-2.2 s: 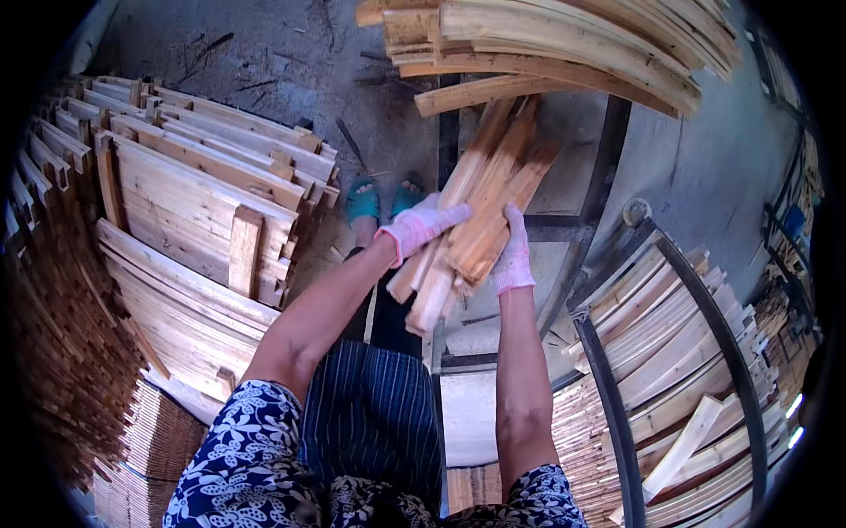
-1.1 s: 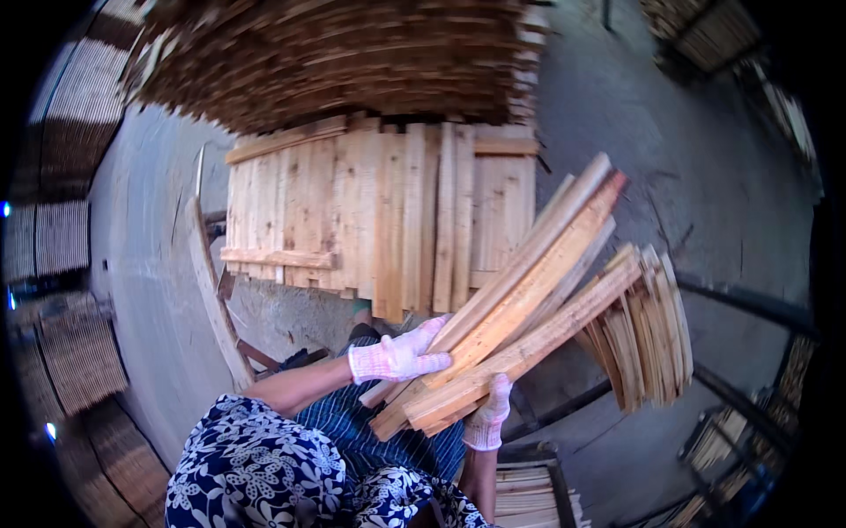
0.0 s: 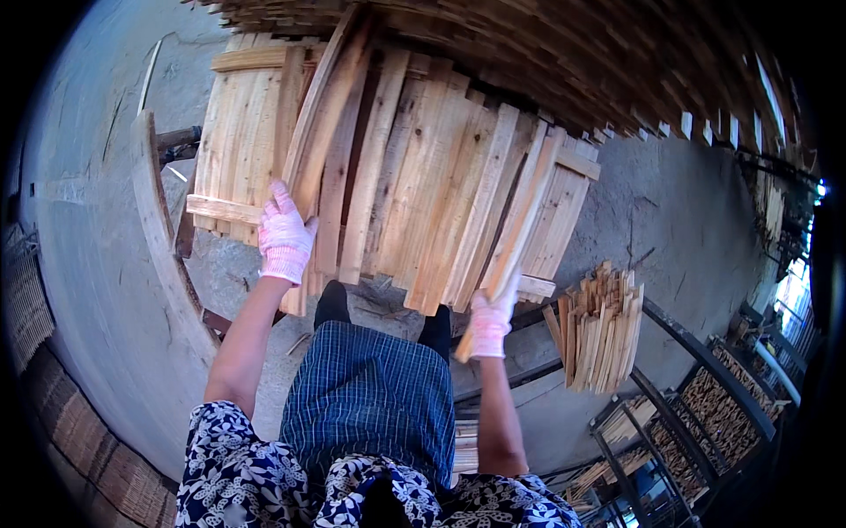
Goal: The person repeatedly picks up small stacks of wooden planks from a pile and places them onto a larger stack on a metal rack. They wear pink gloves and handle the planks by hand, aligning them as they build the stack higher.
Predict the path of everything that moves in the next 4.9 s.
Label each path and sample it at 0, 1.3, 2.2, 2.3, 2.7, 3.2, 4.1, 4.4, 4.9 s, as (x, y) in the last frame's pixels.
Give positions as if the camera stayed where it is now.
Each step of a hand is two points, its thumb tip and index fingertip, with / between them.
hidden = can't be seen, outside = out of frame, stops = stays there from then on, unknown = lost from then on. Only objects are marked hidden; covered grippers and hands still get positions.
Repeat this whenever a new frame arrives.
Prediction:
bundle of wooden planks: (403, 191) (428, 197) (396, 204) (393, 202) (376, 174) (420, 194) (385, 175) (437, 197) (420, 197)
left hand: (310, 221)/(272, 183) (482, 322)/(469, 292) (321, 209)/(274, 180) (316, 203)/(272, 177) (313, 195)/(281, 174) (260, 203)/(227, 181) (337, 169)/(299, 153) (303, 171)/(279, 160) (288, 182)/(253, 163)
right hand: (480, 293)/(518, 269) (489, 296)/(523, 263) (545, 236)/(573, 221) (530, 232)/(559, 216) (382, 188)/(421, 159) (549, 249)/(571, 232) (372, 209)/(413, 182) (489, 265)/(528, 244) (559, 245)/(566, 231)

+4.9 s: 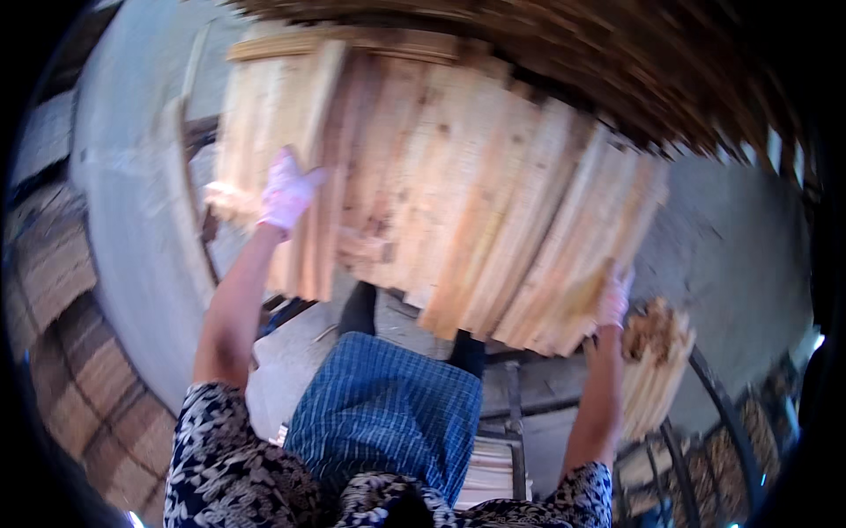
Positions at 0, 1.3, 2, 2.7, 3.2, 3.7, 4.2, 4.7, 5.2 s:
bundle of wooden planks: (463, 205) (478, 209) (540, 229) (533, 212) stops
wooden plank: hidden hidden hidden hidden hidden (656, 367) (657, 382) (605, 364) (535, 239)
left hand: (329, 173)/(296, 150) (317, 146)/(298, 121) (409, 175)/(373, 135) (453, 141)/(420, 105) (437, 124)/(407, 88) (440, 158)/(405, 126) (476, 160)/(440, 121) (488, 147)/(451, 104) (352, 137)/(322, 118)
right hand: (613, 275)/(623, 261) (430, 233)/(485, 215) (616, 238)/(633, 235) (624, 371)/(611, 371) (615, 373)/(606, 368) (652, 340)/(648, 330) (663, 357)/(659, 350) (526, 387)/(555, 382) (504, 306)/(534, 290)

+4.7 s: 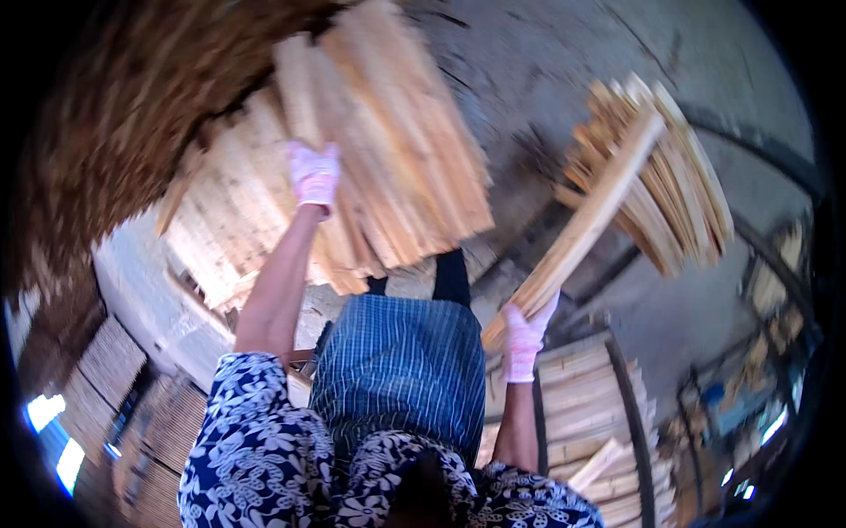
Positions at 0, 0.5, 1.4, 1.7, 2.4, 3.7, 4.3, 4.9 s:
wooden plank: (579, 231) (402, 177) (368, 196) (368, 196) (368, 196) (368, 196) hidden hidden
bunch of thin wooden spacer strips: hidden hidden (343, 94) (339, 94) (300, 49) stops
bunch of thin wooden spacer strips: hidden hidden (408, 336) (405, 292) (409, 281) (412, 197) stops
bundle of wooden planks: hidden hidden hidden hidden hidden hidden (640, 225) (631, 247)
left hand: (332, 144)/(289, 142) (265, 214)/(245, 216) (439, 328)/(452, 321) (431, 290)/(450, 276) (447, 276)/(467, 260) (430, 241)/(429, 209) (613, 162)/(606, 131) (574, 209)/(579, 173)
right hand: (509, 303)/(553, 278) (455, 240)/(466, 208) (403, 66)/(367, 77) (391, 67)/(354, 82) (414, 198)/(376, 190) (481, 263)/(491, 251) (628, 207)/(604, 210) (597, 232)/(582, 244)

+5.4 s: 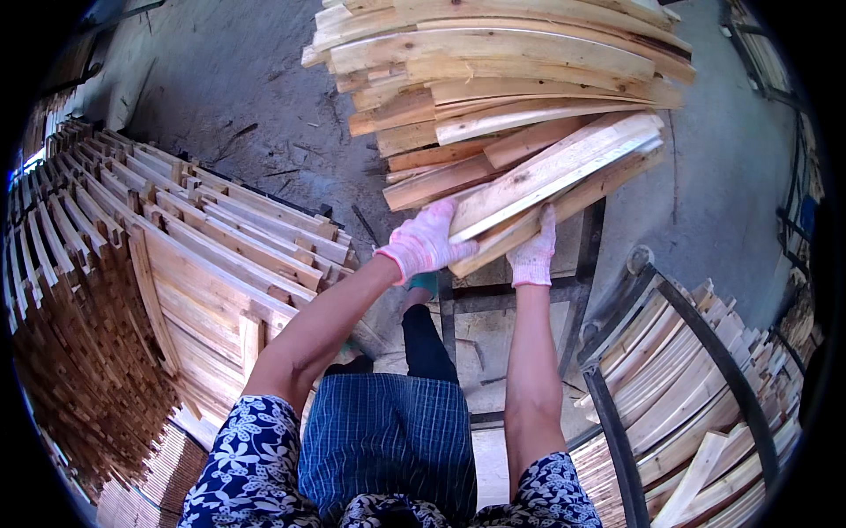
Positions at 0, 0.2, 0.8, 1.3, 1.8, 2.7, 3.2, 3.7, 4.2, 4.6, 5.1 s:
bundle of wooden planks: (549, 185) (549, 193) (476, 336) (386, 355) (180, 439) (218, 433) (218, 430) (218, 430) (218, 430) (218, 430) (237, 346)
pale wooden plank: hidden hidden hidden hidden hidden (236, 296) (211, 438) (211, 438) (211, 438) (211, 438) (225, 344)
left hand: (474, 242)/(451, 199) (495, 232)/(476, 184) (449, 394)/(424, 346) (460, 302)/(426, 273) (291, 393)/(268, 361) (273, 401)/(268, 394) (289, 410)/(268, 411) (266, 403)/(267, 395) (272, 410)/(276, 404) (266, 399)/(271, 393) (266, 387)/(255, 377)
right hand: (550, 201)/(530, 186) (548, 211)/(530, 194) (492, 357)/(473, 339) (474, 298)/(455, 292) (290, 374)/(287, 306) (339, 281)/(311, 228) (297, 413)/(284, 378) (259, 387)/(236, 364) (265, 386)/(237, 368) (274, 392)/(255, 377) (286, 286)/(248, 252)

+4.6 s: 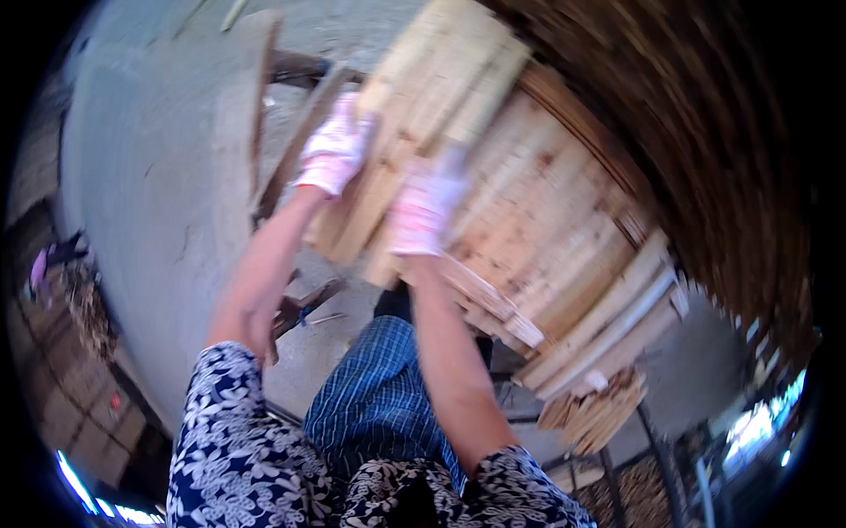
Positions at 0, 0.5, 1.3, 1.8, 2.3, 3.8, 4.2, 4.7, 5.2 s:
bundle of wooden planks: (601, 319) (591, 293) (602, 302) (597, 298) (591, 303) (614, 275) (614, 275) (614, 275) (580, 274)
dark bark-covered plank: hidden hidden hidden (595, 310) (595, 310) (603, 336) (699, 403) hidden hidden
pale wooden plank: (615, 330) (605, 299) (612, 324) (609, 326) (606, 322) (575, 359) (585, 379) (621, 343) (600, 295)
left hand: (372, 111)/(353, 98) (475, 202)/(478, 168) (552, 255)/(542, 213) (560, 254)/(547, 214) (578, 265)/(576, 227) (585, 343)/(605, 325) (664, 371)/(678, 365) (481, 222)/(467, 192) (555, 275)/(541, 236)
right hand: (422, 167)/(463, 151) (572, 291)/(610, 300) (575, 297)/(582, 290) (582, 298)/(598, 294) (592, 287)/(599, 290) (507, 313)/(515, 307) (532, 319)/(533, 312) (572, 292)/(578, 291) (567, 259)/(584, 242)

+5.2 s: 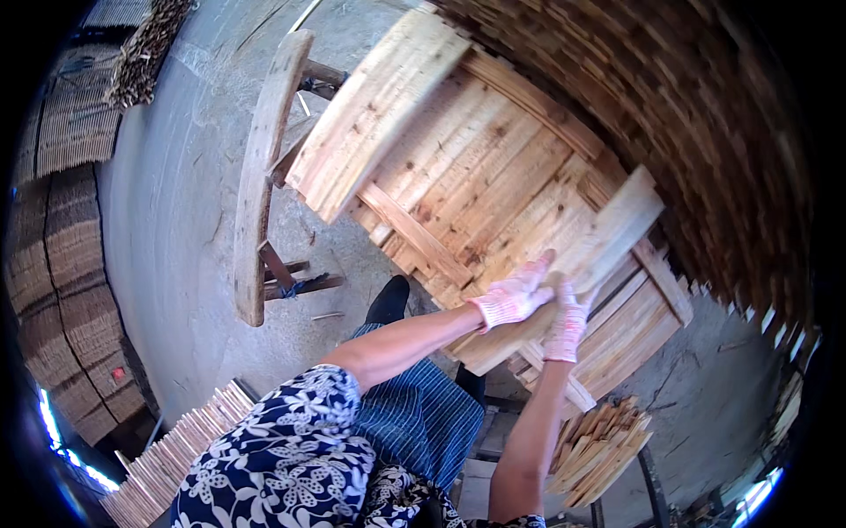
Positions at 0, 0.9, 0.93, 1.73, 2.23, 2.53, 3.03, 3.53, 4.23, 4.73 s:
bundle of wooden planks: (562, 275) (430, 135) (425, 129) (454, 116) (608, 277) stops
pale wooden plank: (568, 275) (472, 179) (465, 175) hidden hidden hidden hidden hidden hidden hidden
bundle of wooden planks: hidden hidden hidden hidden (595, 446) (595, 446) (594, 426) (582, 438) (537, 446) (561, 453)
left hand: (546, 291)/(538, 254) (381, 121)/(369, 106) (376, 120)/(364, 104) (409, 111)/(415, 79) (504, 406)/(515, 397) (562, 417)/(569, 409) (621, 394)/(632, 374) (592, 435)/(591, 404) (537, 434)/(520, 405) (536, 438)/(544, 399)
right hand: (558, 273)/(584, 267) (451, 173)/(489, 179) (448, 173)/(487, 177) (523, 168)/(556, 149) (489, 411)/(489, 407) (549, 413)/(546, 405) (575, 411)/(564, 389) (546, 432)/(543, 409) (484, 447)/(480, 424) (528, 461)/(530, 437)

